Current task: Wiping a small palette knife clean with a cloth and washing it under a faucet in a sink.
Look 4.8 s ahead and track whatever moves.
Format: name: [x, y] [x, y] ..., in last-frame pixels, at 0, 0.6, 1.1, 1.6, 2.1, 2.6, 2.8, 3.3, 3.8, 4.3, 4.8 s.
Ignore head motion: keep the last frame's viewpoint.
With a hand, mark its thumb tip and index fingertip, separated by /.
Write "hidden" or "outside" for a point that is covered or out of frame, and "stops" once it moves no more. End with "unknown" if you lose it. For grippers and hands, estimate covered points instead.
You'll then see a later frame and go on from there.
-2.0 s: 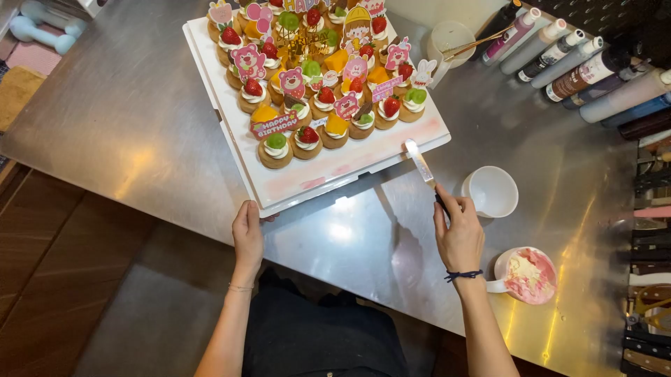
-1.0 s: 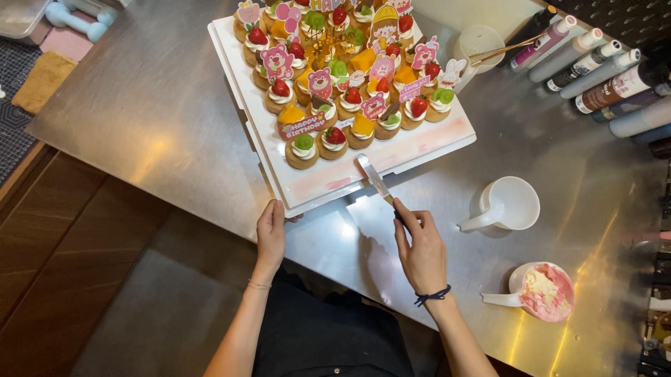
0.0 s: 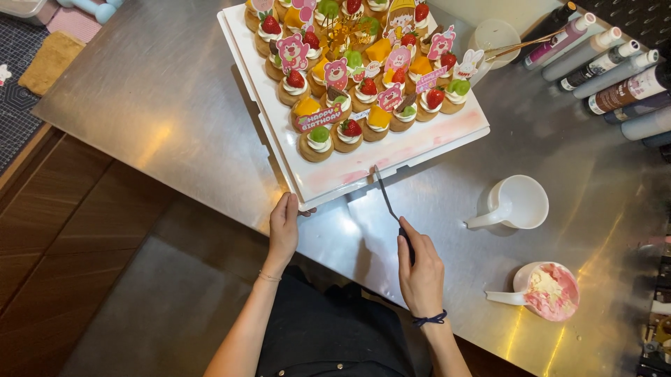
small palette knife with black handle: [394, 215] [348, 236] [345, 209] [388, 193] [438, 178] [494, 160] [488, 159] [453, 171] [403, 185] [359, 202] [349, 206]
right hand: [402, 238]/[403, 218] [362, 261]/[360, 239] [360, 236]/[354, 211] [399, 221]/[397, 197] [443, 204]/[444, 181] [498, 181]/[502, 165] [494, 181]/[496, 165] [460, 193]/[460, 175] [415, 210]/[412, 189] [374, 229]/[368, 205] [363, 235]/[357, 207]

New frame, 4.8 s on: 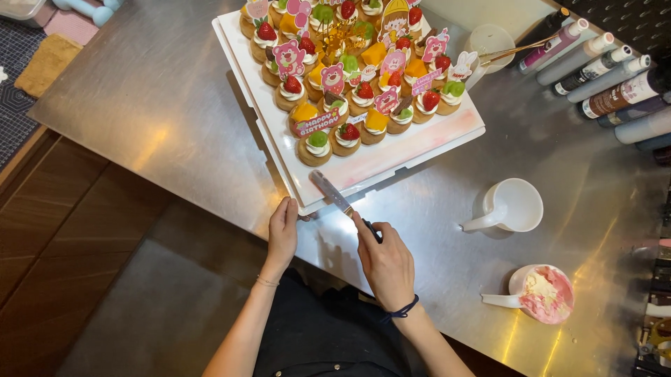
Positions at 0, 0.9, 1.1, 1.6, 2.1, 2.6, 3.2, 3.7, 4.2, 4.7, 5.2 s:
small palette knife with black handle: [348, 209] [399, 187] [422, 181] [468, 175] [493, 168] [470, 172] [410, 187] [354, 205] [349, 210] [385, 197] [447, 182]
right hand: [362, 239]/[356, 211] [410, 217]/[407, 191] [429, 208]/[428, 186] [472, 199]/[475, 181] [500, 188]/[502, 174] [478, 194]/[478, 177] [421, 212]/[419, 191] [370, 232]/[363, 206] [364, 239]/[359, 212] [395, 223]/[393, 199] [453, 207]/[454, 188]

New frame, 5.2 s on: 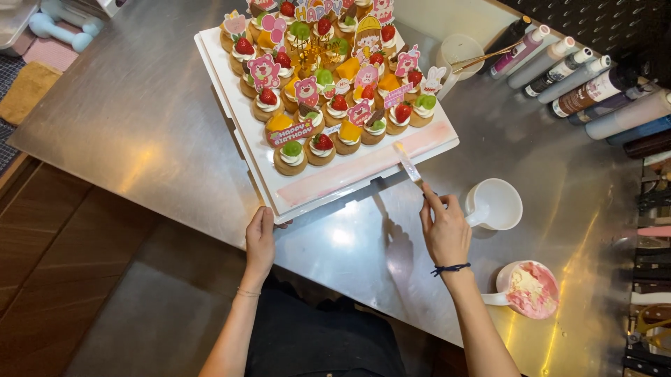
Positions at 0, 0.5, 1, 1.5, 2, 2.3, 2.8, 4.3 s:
small palette knife with black handle: [417, 180] [470, 160] [448, 164] [416, 179] [364, 197] [332, 210] [300, 244] [306, 205]
white square cake board with decorated cream puffs: [326, 105] [329, 107] [330, 105] [327, 105] [314, 106] [306, 105] [304, 97] [317, 90]
left hand: [268, 208]/[285, 213] [271, 211]/[287, 216] [273, 209]/[289, 215] [272, 210]/[289, 215] [271, 214]/[287, 219] [271, 216]/[287, 221] [260, 219]/[260, 205] [246, 206]/[249, 194]
right hand: [425, 203]/[424, 185] [476, 180]/[477, 165] [457, 184]/[456, 169] [428, 201]/[424, 183] [378, 219]/[373, 199] [349, 235]/[340, 211] [322, 269]/[312, 244] [321, 233]/[314, 207]

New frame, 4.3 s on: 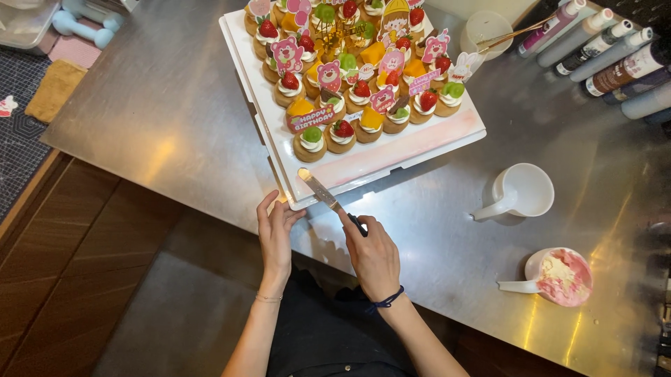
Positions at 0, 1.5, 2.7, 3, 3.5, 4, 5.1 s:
small palette knife with black handle: [334, 205] [516, 172] [437, 185] [407, 191] [360, 203] [323, 240] [223, 175]
white square cake board with decorated cream puffs: [351, 91] [370, 100] [369, 99] [363, 100] [352, 96] [357, 86] [357, 86]
left hand: [276, 203]/[279, 191] [275, 203]/[280, 193] [284, 204]/[291, 195] [285, 205]/[292, 197] [283, 207]/[293, 200] [274, 209]/[291, 200] [248, 177]/[253, 184]
right hand: [349, 234]/[343, 207] [518, 191]/[523, 178] [445, 207]/[443, 190] [417, 214]/[415, 196] [372, 228]/[367, 207] [334, 264]/[337, 231] [322, 191]/[329, 209]

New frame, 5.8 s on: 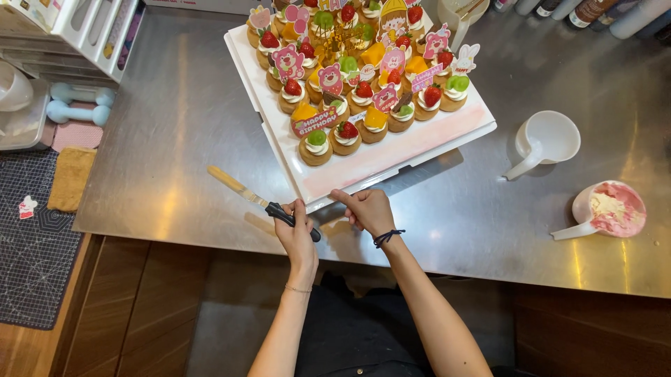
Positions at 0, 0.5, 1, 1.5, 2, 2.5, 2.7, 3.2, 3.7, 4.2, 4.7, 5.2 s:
small palette knife with black handle: [263, 203] [268, 205] [269, 200] [281, 201] [276, 222] [289, 217] [292, 215] [292, 249] [553, 178] [536, 151] [516, 157] [473, 170]
white square cake board with decorated cream puffs: [359, 94] [362, 92] [379, 89] [397, 87] [381, 86] [396, 85] [394, 82] [381, 84] [381, 84] [381, 84] [375, 86] [372, 87]
left hand: [297, 201]/[294, 215] [300, 201]/[296, 215] [304, 197]/[298, 208] [313, 195]/[309, 208] [296, 208]/[299, 215] [305, 206]/[304, 214] [308, 202]/[307, 210] [303, 255]/[310, 239] [582, 238]/[538, 198] [306, 190]/[302, 179] [306, 184]/[306, 173] [309, 184]/[308, 174]
right hand: [334, 193]/[350, 217] [368, 178]/[380, 203] [425, 156]/[433, 181] [489, 129]/[493, 154] [639, 236]/[637, 240] [667, 230]/[660, 232] [661, 225]/[655, 229] outside [529, 202]/[506, 185] [543, 174]/[545, 153] [523, 177]/[523, 158] [484, 193]/[482, 171]

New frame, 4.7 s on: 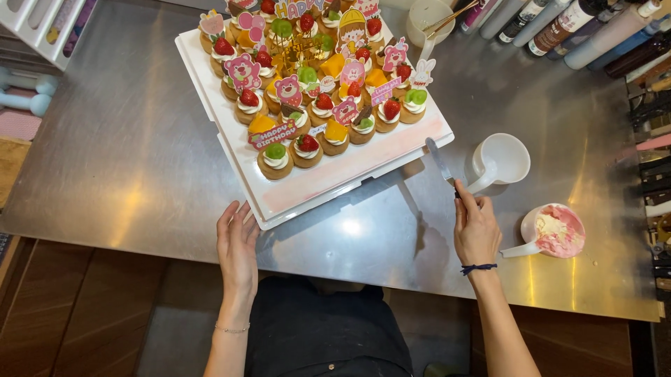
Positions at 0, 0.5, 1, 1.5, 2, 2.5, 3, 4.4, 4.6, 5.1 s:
small palette knife with black handle: [451, 180] [409, 195] [348, 218] [325, 226] [306, 227] [350, 205] [411, 185] [415, 183] [397, 192] [348, 211]
white square cake board with decorated cream puffs: [313, 106] [311, 106] [307, 105] [300, 106] [302, 102] [308, 103] [315, 107] [317, 110] [315, 110] [304, 110]
left hand: [235, 216]/[238, 202] [238, 217]/[241, 202] [239, 221]/[243, 205] [227, 224]/[241, 209] [227, 222]/[241, 208] [225, 222]/[239, 206] [225, 221]/[238, 206] [234, 221]/[246, 207] [237, 222]/[250, 209] [240, 228]/[253, 213]
right hand: [457, 201]/[458, 182] [419, 218]/[417, 196] [364, 244]/[357, 218] [343, 257]/[335, 229] [330, 258]/[317, 230] [369, 234]/[360, 209] [421, 210]/[418, 191] [426, 207]/[422, 188] [410, 214]/[404, 194] [366, 236]/[357, 213]

